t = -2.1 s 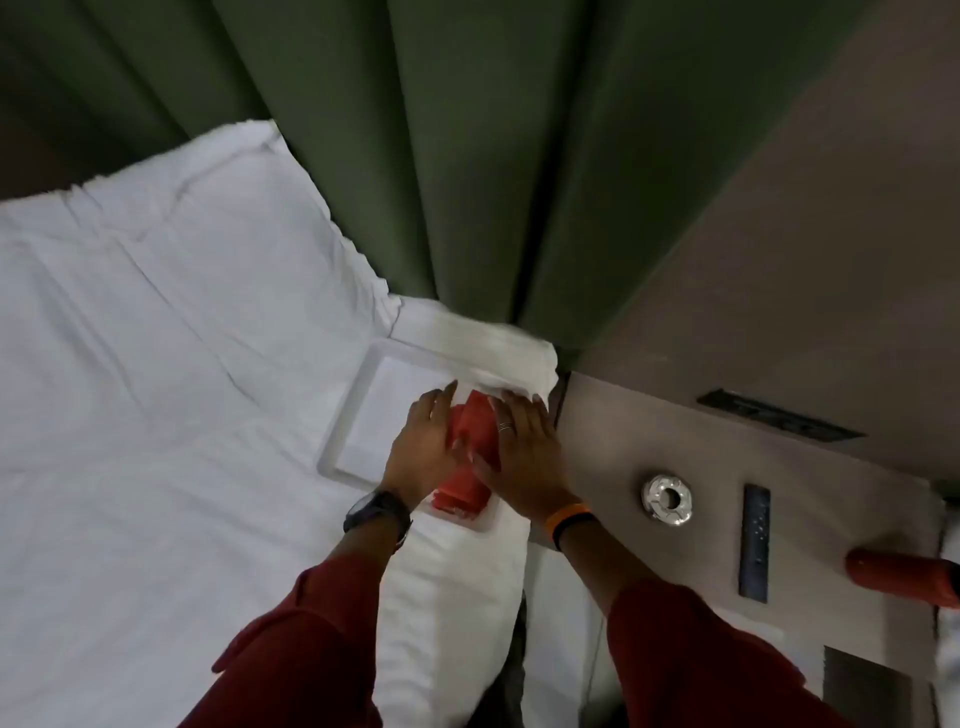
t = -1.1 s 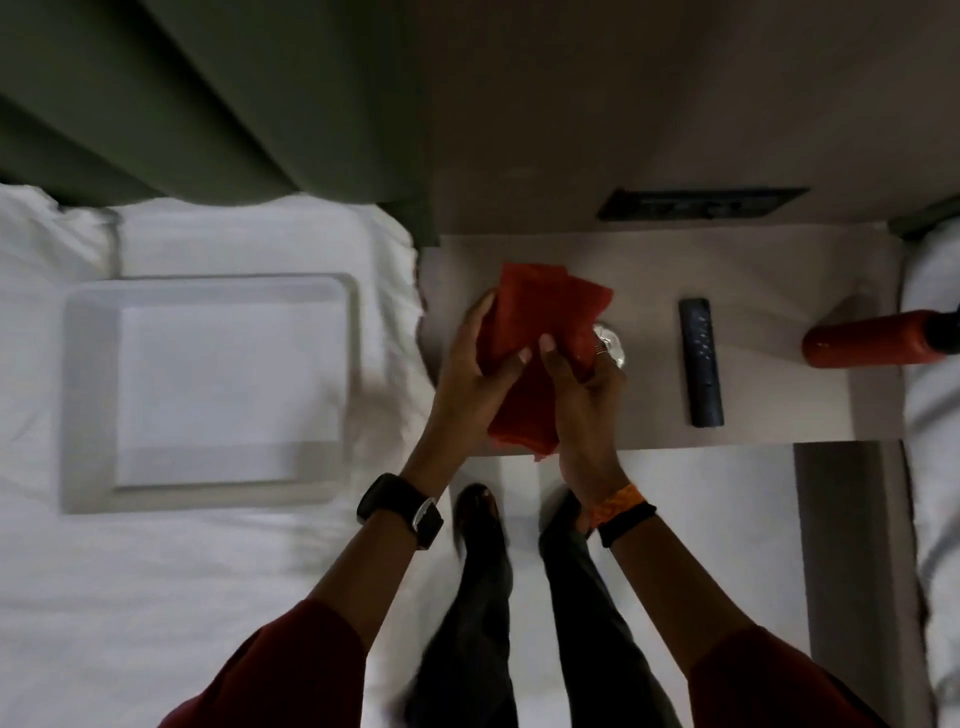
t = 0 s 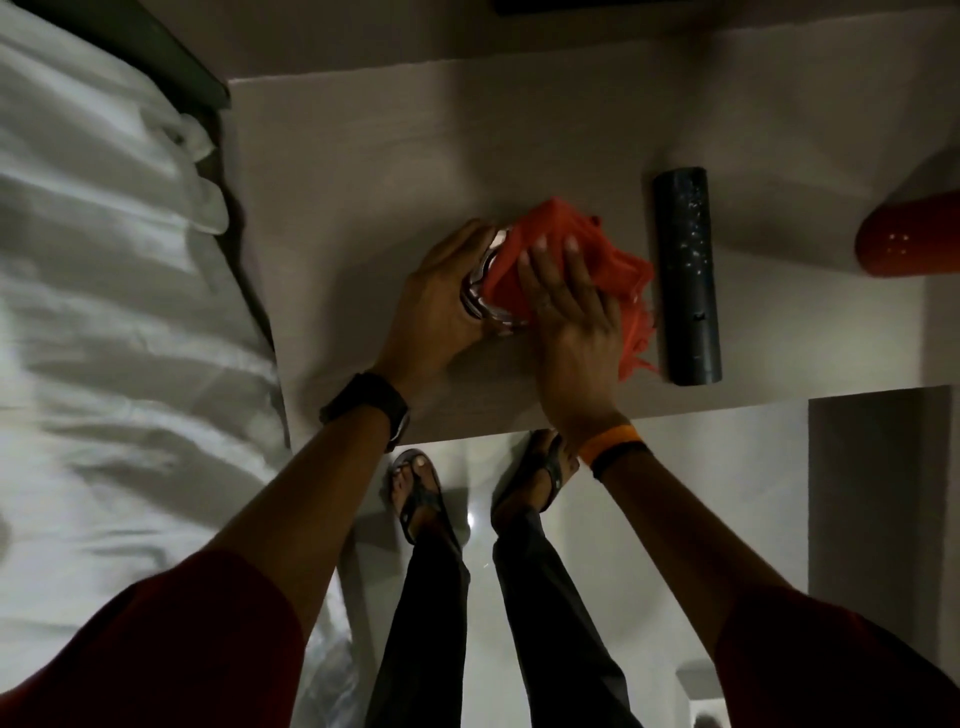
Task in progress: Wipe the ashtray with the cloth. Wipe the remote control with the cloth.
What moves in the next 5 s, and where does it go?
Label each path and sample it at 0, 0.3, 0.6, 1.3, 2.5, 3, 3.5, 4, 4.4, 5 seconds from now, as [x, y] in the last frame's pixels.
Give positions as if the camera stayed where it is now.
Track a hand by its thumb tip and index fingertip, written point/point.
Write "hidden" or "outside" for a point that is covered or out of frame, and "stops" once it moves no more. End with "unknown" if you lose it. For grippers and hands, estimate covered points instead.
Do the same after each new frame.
red cloth: [574, 281] [584, 333] [561, 281] [553, 326] [539, 319] [617, 439] [725, 258] [712, 217] [714, 263] [708, 311]
black remote control: [687, 276] [687, 276] [687, 276] [687, 276] [687, 276] [687, 276] [685, 262] [679, 255] [675, 249] [693, 263]
left hand: [518, 311]/[486, 230] [531, 329]/[443, 245] [510, 353]/[486, 255] [500, 332]/[476, 252] [473, 305]/[459, 249] [534, 362]/[499, 277] [626, 252]/[665, 172] [652, 198]/[687, 158] [647, 208]/[694, 156] [656, 231]/[701, 190]
right hand: [529, 325]/[533, 264] [599, 362]/[593, 319] [537, 322]/[555, 270] [536, 376]/[541, 326] [491, 355]/[507, 293] [646, 438]/[654, 385] [679, 319]/[696, 260] [656, 258]/[684, 194] [706, 310]/[717, 266] [673, 383]/[687, 329]

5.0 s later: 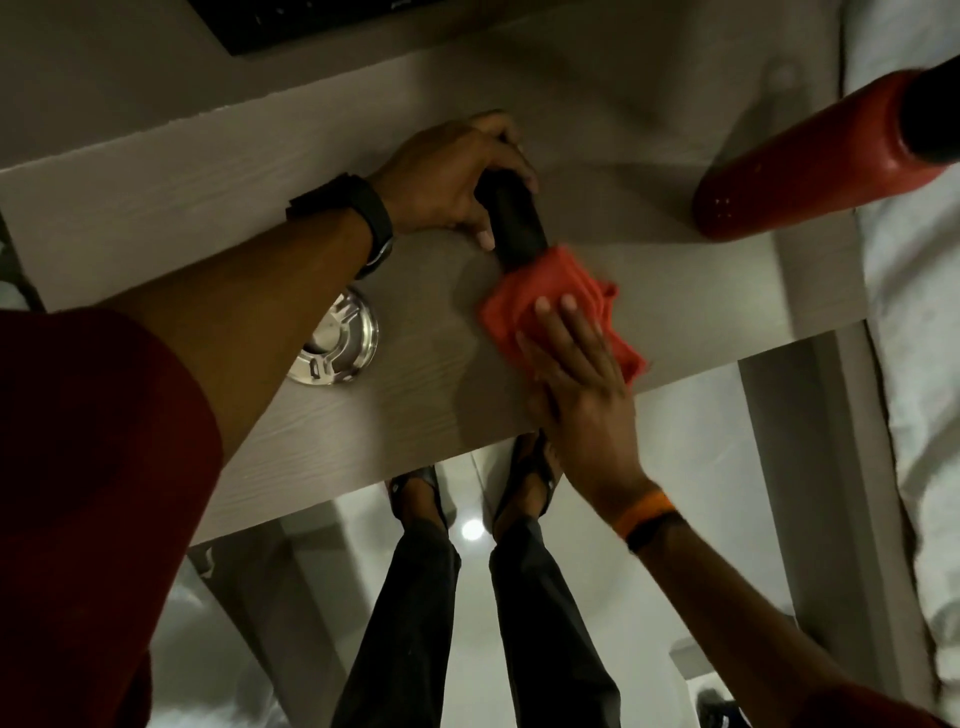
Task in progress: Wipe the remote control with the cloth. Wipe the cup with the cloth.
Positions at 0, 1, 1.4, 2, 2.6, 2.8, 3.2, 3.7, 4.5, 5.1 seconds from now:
red cloth: [555, 312] [524, 221] [518, 231] [606, 459] outside [956, 67] [874, 122] [787, 157] [773, 152] [770, 153]
black remote control: [534, 264] [504, 249] [503, 261] [500, 290] [520, 293] stops
red bottle with black cap: [837, 155] [837, 155] [837, 155] [837, 155] [763, 153] [710, 44] [657, 96] [694, 84] [726, 58] [702, 75]
left hand: [486, 240]/[523, 189] [481, 183]/[514, 160] [459, 206]/[505, 190] [456, 239]/[528, 192] outside outside outside outside [893, 3]/outside outside
right hand: [539, 392]/[537, 335] [505, 264]/[499, 210] [513, 304]/[503, 253] [633, 437]/[630, 404] outside outside [842, 116]/[842, 70] [853, 134]/[835, 115] [808, 156]/[821, 103] [839, 139]/[809, 117]

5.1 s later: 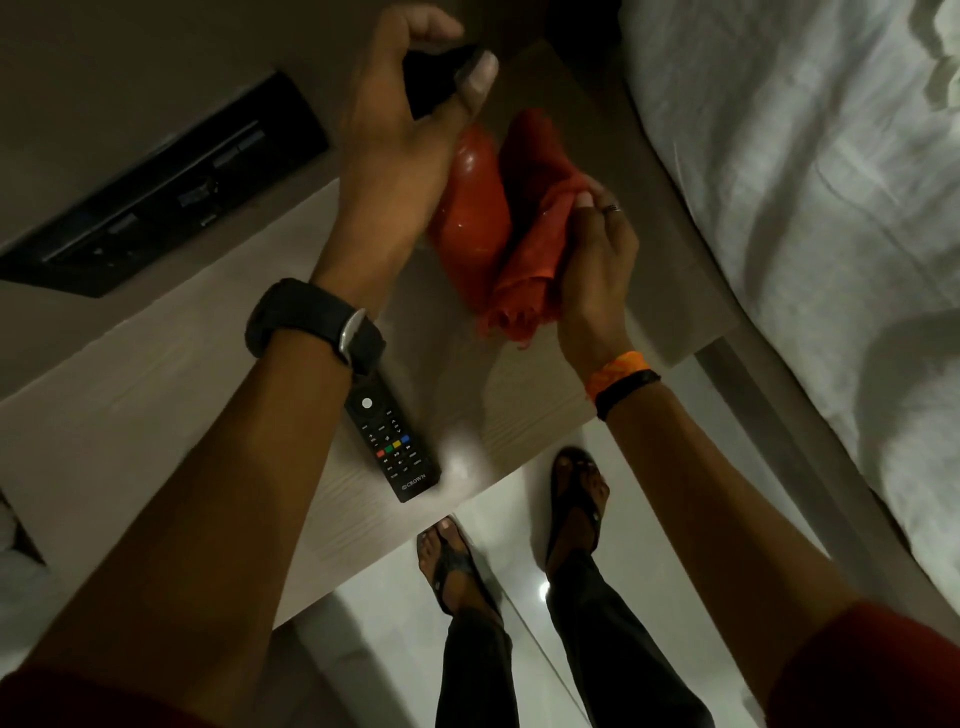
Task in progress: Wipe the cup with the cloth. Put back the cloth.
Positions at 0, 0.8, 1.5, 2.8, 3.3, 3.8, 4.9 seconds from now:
red cloth: [540, 233] [545, 170] [504, 170] [543, 378] [445, 436] [251, 552] outside
red bottle with black cap: [465, 188] [473, 156] [455, 147] [529, 199] [531, 193] [334, 369] hidden
left hand: [479, 72]/[447, 54] [507, 94]/[447, 61] [477, 58]/[424, 53] [565, 171]/[518, 102] [523, 206]/[424, 163] [174, 545]/[182, 519] outside
right hand: [584, 208]/[562, 194] [474, 225]/[517, 158] [495, 216]/[527, 132] [553, 404]/[523, 388] unknown

